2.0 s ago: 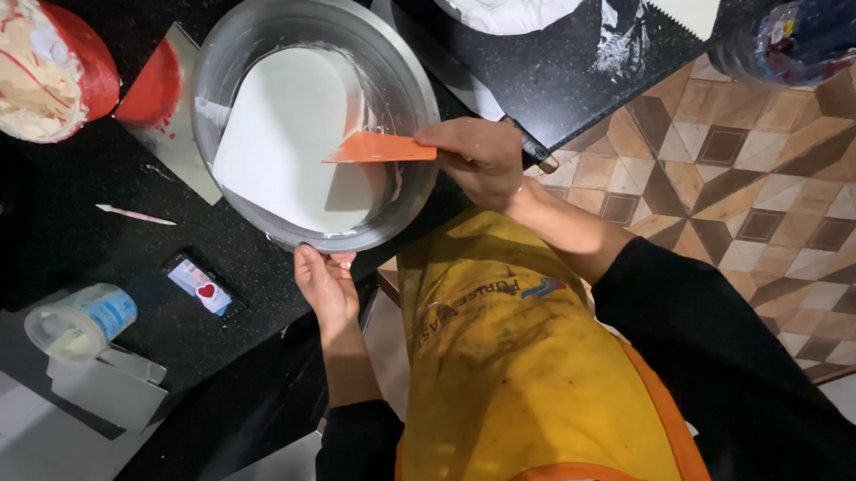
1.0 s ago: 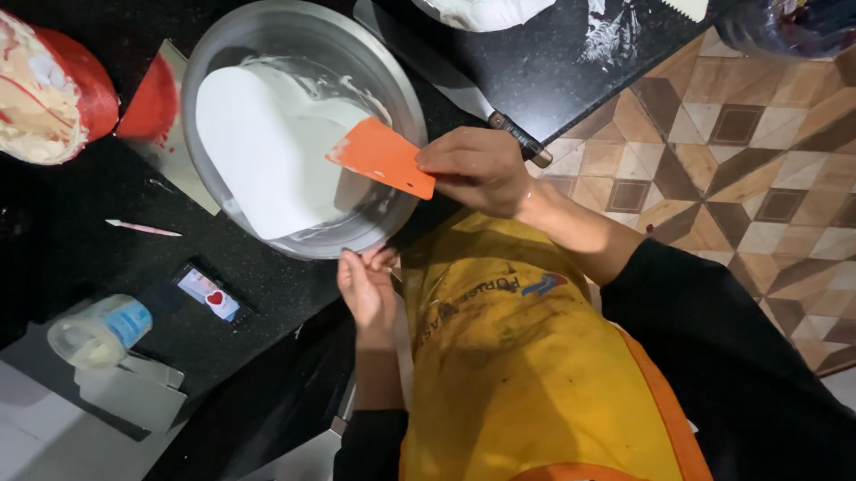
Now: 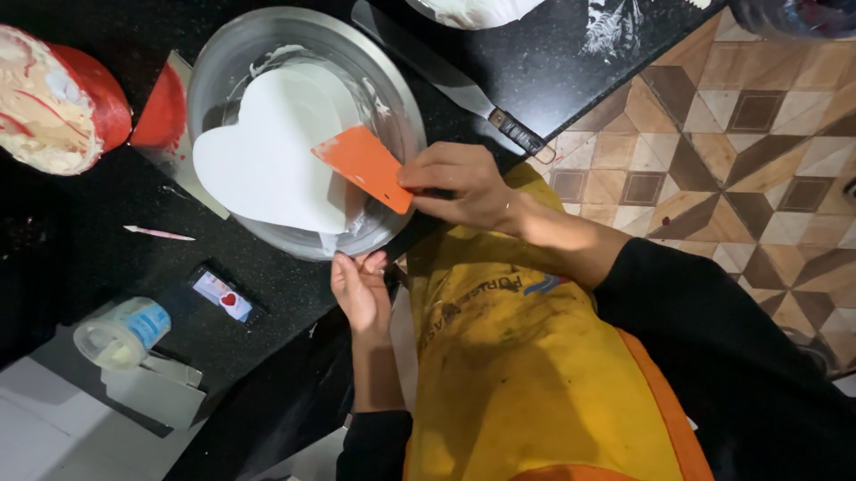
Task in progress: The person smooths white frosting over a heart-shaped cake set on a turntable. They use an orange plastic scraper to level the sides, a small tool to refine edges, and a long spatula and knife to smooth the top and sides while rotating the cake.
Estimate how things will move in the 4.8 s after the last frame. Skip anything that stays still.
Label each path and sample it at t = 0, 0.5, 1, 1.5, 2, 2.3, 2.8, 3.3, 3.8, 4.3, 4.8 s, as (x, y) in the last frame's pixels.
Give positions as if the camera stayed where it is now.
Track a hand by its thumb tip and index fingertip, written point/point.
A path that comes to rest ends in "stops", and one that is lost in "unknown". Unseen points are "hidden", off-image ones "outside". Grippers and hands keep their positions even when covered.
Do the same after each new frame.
orange plastic scraper: (365, 167) (367, 208) (370, 232) (489, 158) (403, 83) (376, 86) (334, 82) (349, 141) (378, 159) (381, 151) (365, 148)
left hand: (336, 256)/(354, 242) (345, 254)/(366, 233) (353, 251)/(368, 234) (391, 235)/(406, 219) (340, 249)/(357, 238) (326, 253)/(343, 239) (331, 253)/(351, 241) (332, 250)/(350, 242) (344, 251)/(361, 240) (352, 248)/(375, 236) (338, 251)/(353, 240)
right hand: (411, 196)/(405, 179) (410, 234)/(403, 216) (416, 252)/(410, 238) (525, 188)/(526, 176) (445, 118)/(446, 105) (416, 116)/(417, 100) (391, 115)/(389, 98) (402, 167)/(395, 150) (427, 182)/(422, 168) (430, 181)/(425, 167) (410, 183)/(408, 166)

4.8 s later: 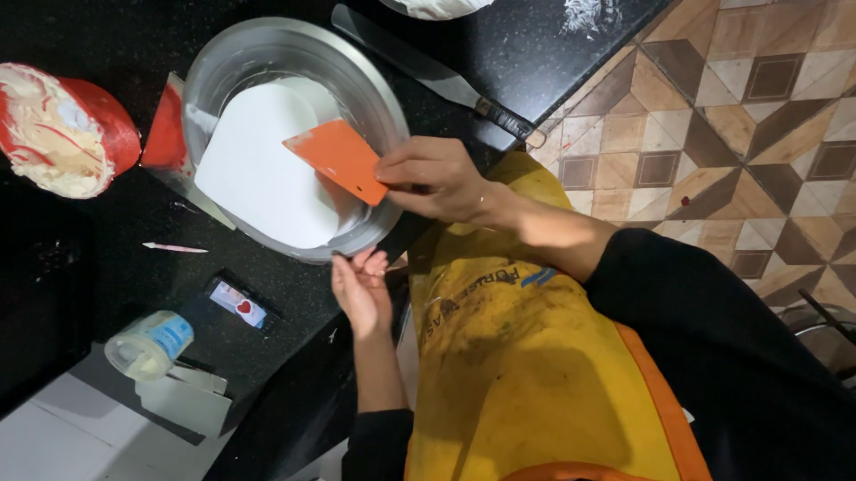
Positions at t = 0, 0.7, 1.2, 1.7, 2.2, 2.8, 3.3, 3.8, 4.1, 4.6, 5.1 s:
white heart-shaped cake: (272, 163) (270, 160) (270, 160) (267, 162) (271, 156) (270, 153) (266, 156) (268, 143) stops
orange plastic scraper: (338, 159) (329, 183) (346, 176) (354, 159) (348, 158) (346, 192) (358, 232) (507, 187) (582, 117) outside (593, 61)
left hand: (337, 257)/(352, 245) (331, 258)/(346, 247) (343, 258)/(360, 241) (333, 256)/(354, 243) (320, 259)/(336, 243) (355, 248)/(376, 236) (379, 245)/(381, 236) (359, 234)/(376, 223) stops
right hand: (388, 189)/(381, 173) (386, 203)/(375, 187) (400, 193)/(388, 178) (408, 181)/(397, 167) (400, 185)/(392, 169) (395, 216)/(386, 202) (402, 252)/(397, 239) (565, 171)/(554, 166) (622, 135)/(615, 88) outside (610, 66)/(613, 50)

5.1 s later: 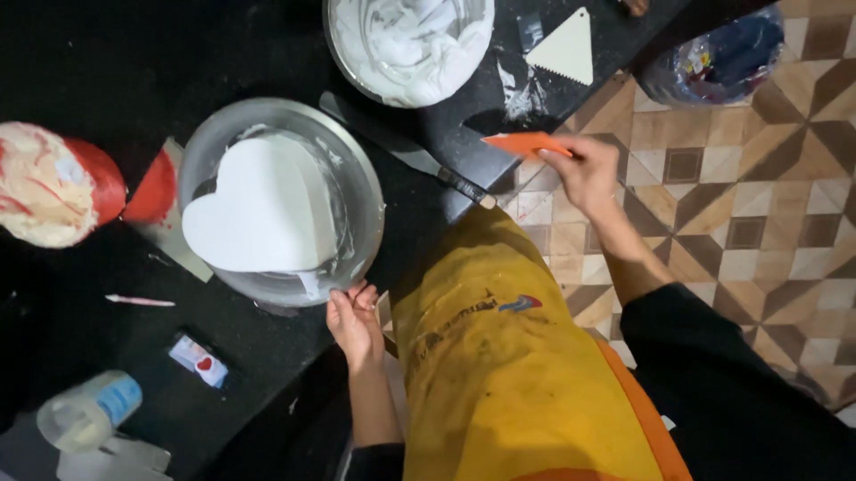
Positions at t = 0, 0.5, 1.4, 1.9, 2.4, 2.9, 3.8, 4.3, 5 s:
orange plastic scraper: (528, 144) (454, 129) stops
small dark smoothing card: (530, 31) (530, 31) (526, 136) (378, 328) (255, 415) (280, 346) (348, 161) (293, 141) (272, 151)
crumpled dark wiping cloth: (277, 310) (277, 310) (277, 310) (281, 355) (285, 408) (259, 420) (252, 315) stops
left hand: (333, 295)/(348, 283) (326, 297)/(341, 285) (331, 293)/(346, 282) (293, 281)/(269, 270) (289, 407)/(269, 402) (257, 430)/(243, 414) (284, 304)/(299, 294) (277, 311)/(297, 306) (285, 311)/(304, 307)
right hand: (540, 148)/(540, 136) (536, 43)/(544, 29) (539, 149)/(537, 137) (407, 296)/(403, 295) (326, 386)/(312, 383) (306, 417)/(291, 416) (389, 161)/(389, 150) (308, 142)/(308, 131) (301, 174)/(288, 158)

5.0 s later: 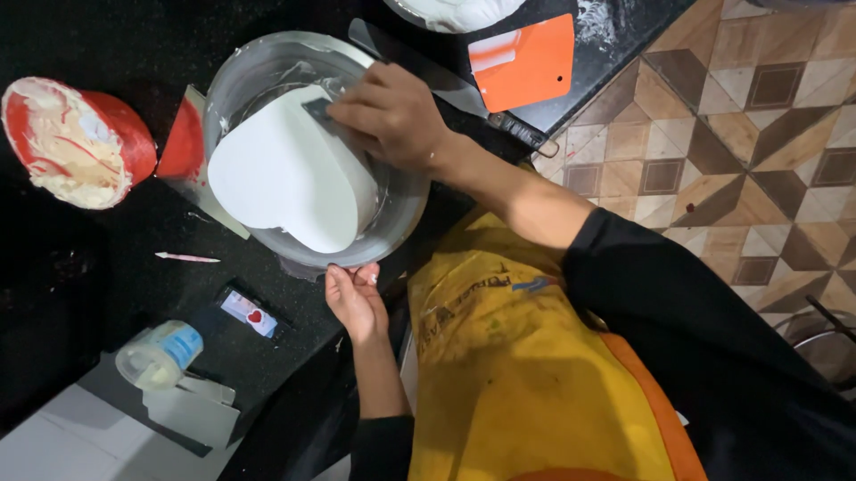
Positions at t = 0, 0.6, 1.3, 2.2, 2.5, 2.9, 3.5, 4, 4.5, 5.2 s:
small dark smoothing card: (318, 111) (369, 196) (323, 87) (362, 168) (369, 170) (375, 162) (360, 146) (353, 166) (357, 183) (370, 173)
left hand: (330, 267)/(349, 263) (330, 268)/(348, 263) (327, 269)/(345, 264) (348, 271)/(367, 258) (342, 271)/(356, 258) (342, 270)/(355, 257) (326, 275)/(344, 257) (332, 270)/(346, 258) (332, 270)/(347, 258) (352, 268)/(370, 262)
right hand: (347, 129)/(333, 112) (392, 209)/(381, 200) (333, 97)/(328, 87) (386, 182)/(378, 172) (391, 186)/(384, 176) (395, 181)/(389, 169) (376, 170)/(372, 155) (372, 185)/(366, 173) (370, 194)/(364, 185) (389, 193)/(383, 181)

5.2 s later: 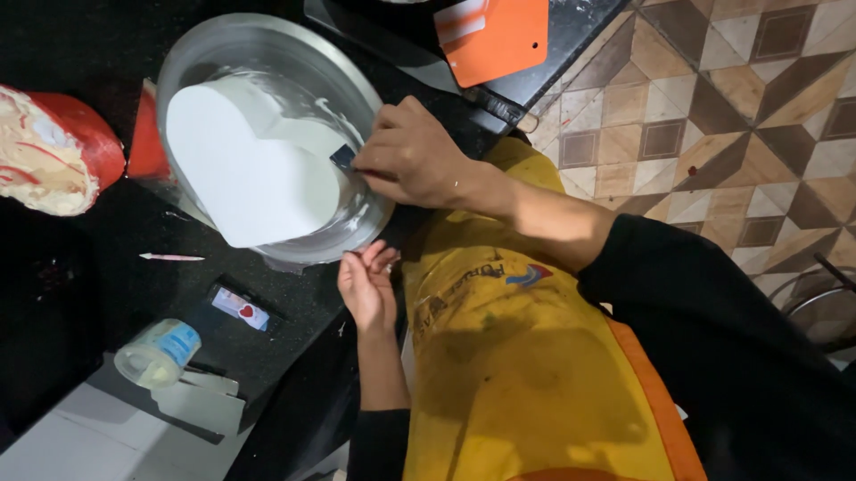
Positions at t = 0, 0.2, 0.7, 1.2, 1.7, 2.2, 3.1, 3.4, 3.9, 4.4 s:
small dark smoothing card: (344, 158) (347, 146) (336, 147) (342, 185) (391, 265) (304, 329) (349, 329) (362, 329) (410, 138) (305, 48)
crumpled dark wiping cloth: (284, 266) (284, 266) (284, 266) (284, 266) (284, 266) (303, 286) (311, 325) (298, 285) (297, 263) (297, 263)
left hand: (341, 255)/(360, 248) (322, 260)/(344, 244) (313, 262)/(332, 245) (329, 256)/(345, 240) (289, 267)/(268, 260) (299, 285)/(279, 280) (292, 349)/(289, 318) (280, 304)/(275, 289) (332, 238)/(323, 222) (299, 245)/(314, 240)
right hand: (366, 178)/(359, 166) (370, 170)/(363, 158) (358, 170)/(352, 157) (364, 207)/(356, 194) (405, 261)/(403, 250) (325, 324)/(304, 317) (347, 358)/(329, 358) (365, 316)/(364, 314) (424, 131)/(419, 122) (331, 50)/(324, 32)

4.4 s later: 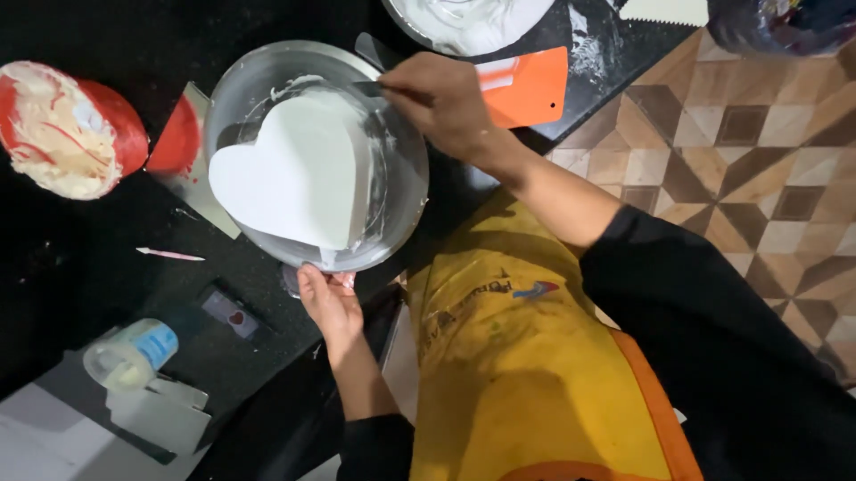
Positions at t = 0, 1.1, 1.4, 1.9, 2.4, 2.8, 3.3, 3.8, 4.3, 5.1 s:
white heart-shaped cake: (292, 170) (293, 172) (293, 172) (293, 172) (293, 172) (293, 172) (293, 172) (293, 172) (293, 172) (324, 153)
round metal turntable: (316, 156) (315, 159) (315, 159) (315, 159) (315, 159) (315, 159) (315, 159) (315, 159) (315, 159) (340, 146)
small dark smoothing card: (366, 88) (355, 146) (358, 178) (359, 220) (409, 274) (381, 328) hidden hidden hidden (440, 122)
crumpled dark wiping cloth: (293, 279) (293, 279) (293, 279) (293, 279) (293, 279) (308, 268) (295, 313) (303, 264) stops
left hand: (303, 265)/(318, 262) (315, 271)/(329, 265) (317, 272)/(330, 265) (318, 271)/(332, 263) (303, 288)/(318, 273) (317, 259)/(301, 252) (263, 341)/(257, 307) (280, 325)/(246, 331) (323, 284)/(288, 281) (313, 256)/(332, 243)
right hand: (387, 94)/(386, 79) (379, 164)/(367, 150) (379, 197)/(368, 181) (377, 238)/(368, 226) (424, 276)/(415, 267) (395, 327)/(394, 318) (352, 357)/(342, 354) (362, 328)/(352, 324) (478, 321)/(480, 330) (463, 125)/(465, 117)

